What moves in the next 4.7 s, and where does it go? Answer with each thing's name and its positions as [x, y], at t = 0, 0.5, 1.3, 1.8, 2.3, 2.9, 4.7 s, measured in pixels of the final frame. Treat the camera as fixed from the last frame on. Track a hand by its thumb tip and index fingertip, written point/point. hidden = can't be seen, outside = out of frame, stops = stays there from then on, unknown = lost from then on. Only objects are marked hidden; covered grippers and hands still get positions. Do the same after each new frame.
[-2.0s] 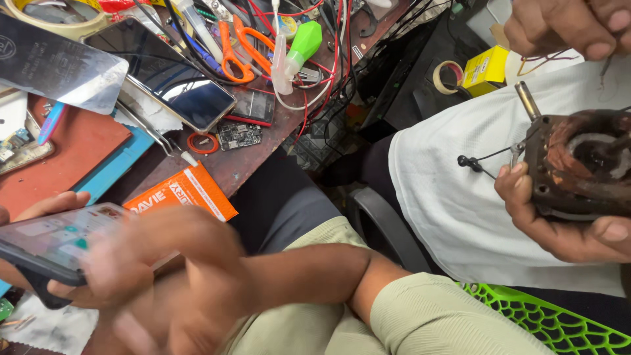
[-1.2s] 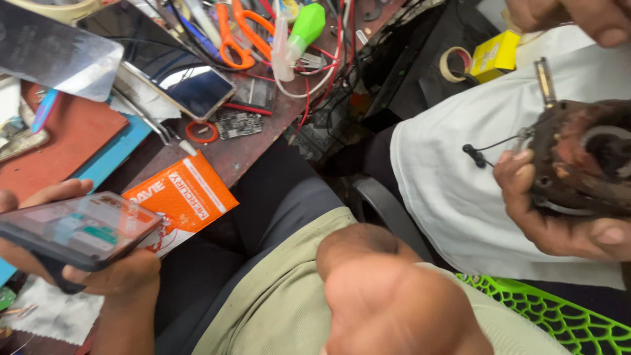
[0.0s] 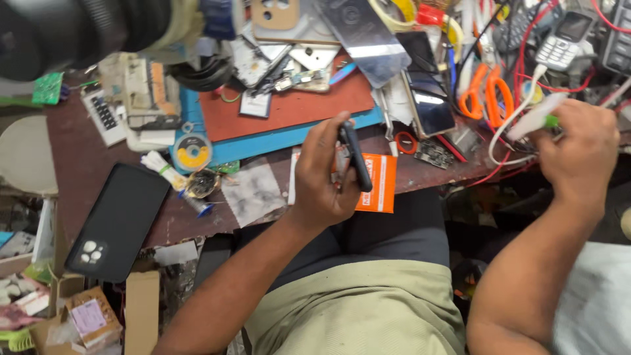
dark smartphone: [356, 158] [362, 164] [356, 157] [357, 162] [360, 164] [366, 169] [330, 166]
phone back cover: hidden hidden [358, 159] [360, 164] [361, 166] [367, 171] [327, 170]
green spray bottle: [544, 120] [544, 168] [407, 165] [404, 169] [401, 170] [408, 170] hidden
left hand: [356, 165]/[339, 115] [370, 172]/[348, 117] [366, 170]/[346, 109] [371, 178]/[351, 115] [368, 178]/[352, 118] [378, 191]/[359, 124] [319, 112]/[317, 118]
right hand: [538, 133]/[554, 118] [587, 154]/[570, 131] [399, 177]/[395, 130] [391, 173]/[390, 129] [385, 173]/[391, 130] [393, 171]/[399, 129] unknown

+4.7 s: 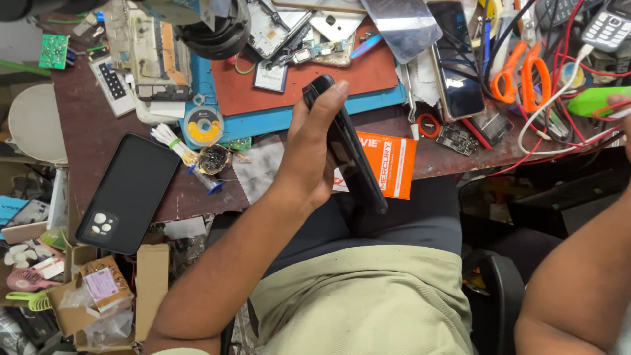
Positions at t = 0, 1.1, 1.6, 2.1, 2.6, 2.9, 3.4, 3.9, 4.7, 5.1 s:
dark smartphone: [347, 146] [349, 129] [356, 144] [341, 117] [346, 119] [344, 118] [324, 114] [327, 120] [317, 89] [330, 104]
phone back cover: [344, 150] [348, 131] [356, 144] [343, 117] [359, 117] [359, 123] [336, 126] [338, 126] [340, 128] [343, 155]
left hand: [340, 87]/[335, 94] [328, 82]/[329, 83] [274, 86]/[370, 88] [288, 110]/[335, 77] [307, 147]/[340, 89] [299, 138]/[337, 81] [265, 113]/[317, 62] [262, 99]/[322, 58] [264, 96]/[328, 68] [258, 117]/[331, 80]

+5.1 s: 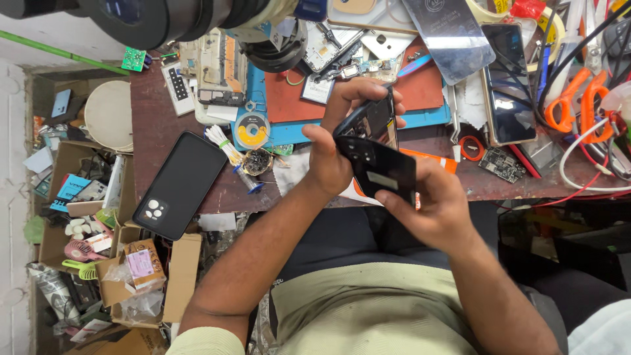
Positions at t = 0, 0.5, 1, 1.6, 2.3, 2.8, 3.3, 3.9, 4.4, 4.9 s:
dark smartphone: [373, 123] [372, 152] [369, 150] [367, 150] [363, 152] [360, 139] [364, 150] [417, 136] [405, 137] [383, 165]
phone back cover: [380, 173] [333, 189] [311, 190] [309, 186] [363, 152] [360, 139] [364, 150] [414, 137] [405, 137] [383, 165]
glossy printed screen protector sheet: [449, 32] [449, 32] [449, 32] [449, 32] [449, 32] [449, 32] [449, 32] [449, 32] [449, 32] [458, 19]
left hand: [303, 131]/[376, 100] [261, 144]/[368, 117] [263, 116]/[359, 103] [293, 98]/[354, 96] [293, 89]/[352, 88] [272, 78]/[349, 77] [300, 69]/[348, 73] [422, 171]/[384, 54] [425, 159]/[374, 45] [370, 136]/[388, 117]
right hand: [381, 200]/[396, 180] [338, 243]/[351, 210] [330, 254]/[321, 223] [313, 261]/[317, 233] outside/[388, 347] [398, 340]/[405, 333] [379, 243]/[399, 190] [409, 219]/[426, 156] [413, 225]/[419, 165] [452, 101]/[479, 63]

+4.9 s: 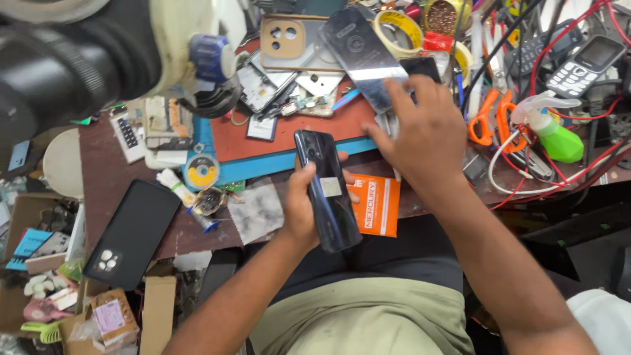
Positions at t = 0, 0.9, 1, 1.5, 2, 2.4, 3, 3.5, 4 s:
dark smartphone: [328, 190] [279, 171] [278, 171] [278, 173] [274, 181] [274, 183] [270, 186] [267, 184] [277, 199]
phone back cover: [328, 190] [282, 170] [280, 170] [279, 171] [275, 177] [275, 179] [273, 182] [271, 181] [281, 195]
glossy printed screen protector sheet: [365, 59] [394, 171] [393, 175] [383, 210] [317, 266] [302, 270] [290, 282] [292, 282] [299, 290]
left hand: [310, 166]/[329, 145] [261, 152]/[231, 123] [263, 155]/[231, 124] [270, 162]/[231, 130] [274, 179]/[243, 149] [273, 186]/[239, 158] [274, 195]/[237, 166] [269, 204]/[236, 163] [267, 212]/[271, 191]
right hand: [377, 127]/[391, 93] [337, 216]/[342, 204] [334, 216]/[339, 203] [329, 211]/[332, 199] [327, 228]/[324, 207] [327, 228]/[321, 207] [320, 226]/[312, 206] [312, 229]/[307, 205] [309, 236]/[313, 211]

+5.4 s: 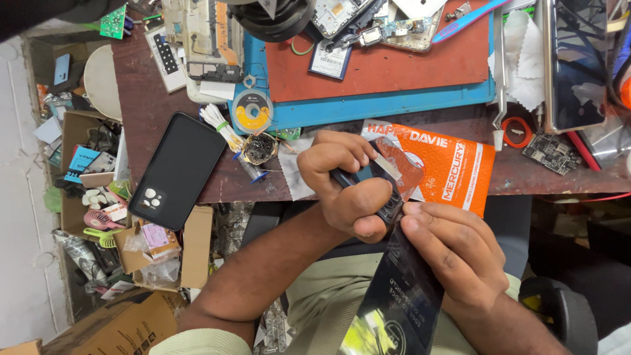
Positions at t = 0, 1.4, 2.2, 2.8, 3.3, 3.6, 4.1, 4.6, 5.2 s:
dark smartphone: [373, 182] [407, 185] [391, 179] [398, 173] [400, 176] [425, 191] [460, 189] [448, 175] [446, 148]
phone back cover: [388, 173] [416, 177] [403, 172] [402, 167] [406, 168] hidden hidden hidden [456, 147]
glossy printed screen protector sheet: [396, 301] [393, 335] [454, 308] [417, 309] [391, 311] [510, 299] [604, 264] [599, 281] [450, 213]
left hand: [369, 240]/[382, 193] [428, 230]/[421, 212] [386, 237]/[399, 187] [411, 249]/[416, 199] [411, 249]/[423, 200] [450, 220]/[459, 179] [476, 185]/[488, 157] [479, 183]/[438, 174] [456, 176]/[455, 168]
right hand: [399, 241]/[409, 215] [390, 270]/[396, 288] [414, 232]/[428, 218] [422, 241]/[432, 227] [432, 264]/[443, 224] [448, 231]/[469, 190] [484, 191]/[524, 168] [473, 188]/[498, 172] [500, 174]/[521, 148]

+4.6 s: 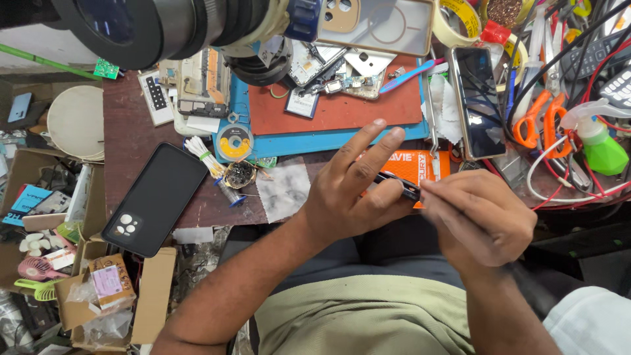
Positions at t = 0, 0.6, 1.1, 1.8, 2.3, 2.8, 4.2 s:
dark smartphone: [396, 184] [394, 165] [365, 178] [340, 172] [352, 172] [393, 194] [390, 188]
phone back cover: hidden [406, 163] [392, 136] [419, 104] stops
glossy printed screen protector sheet: [503, 251] [401, 215] [502, 146] [497, 28] [396, 46] stops
left hand: [419, 191]/[388, 182] [403, 188]/[401, 179] [390, 188]/[374, 170] [369, 173]/[322, 121] [293, 127]/[318, 85] [392, 176]/[381, 126] [367, 220]/[405, 167]
right hand: [415, 194]/[430, 179] [434, 184]/[443, 162] [416, 144]/[437, 131] [484, 70]/[485, 66] [455, 107]/[518, 64] [396, 220]/[396, 197] [487, 151]/[495, 149]

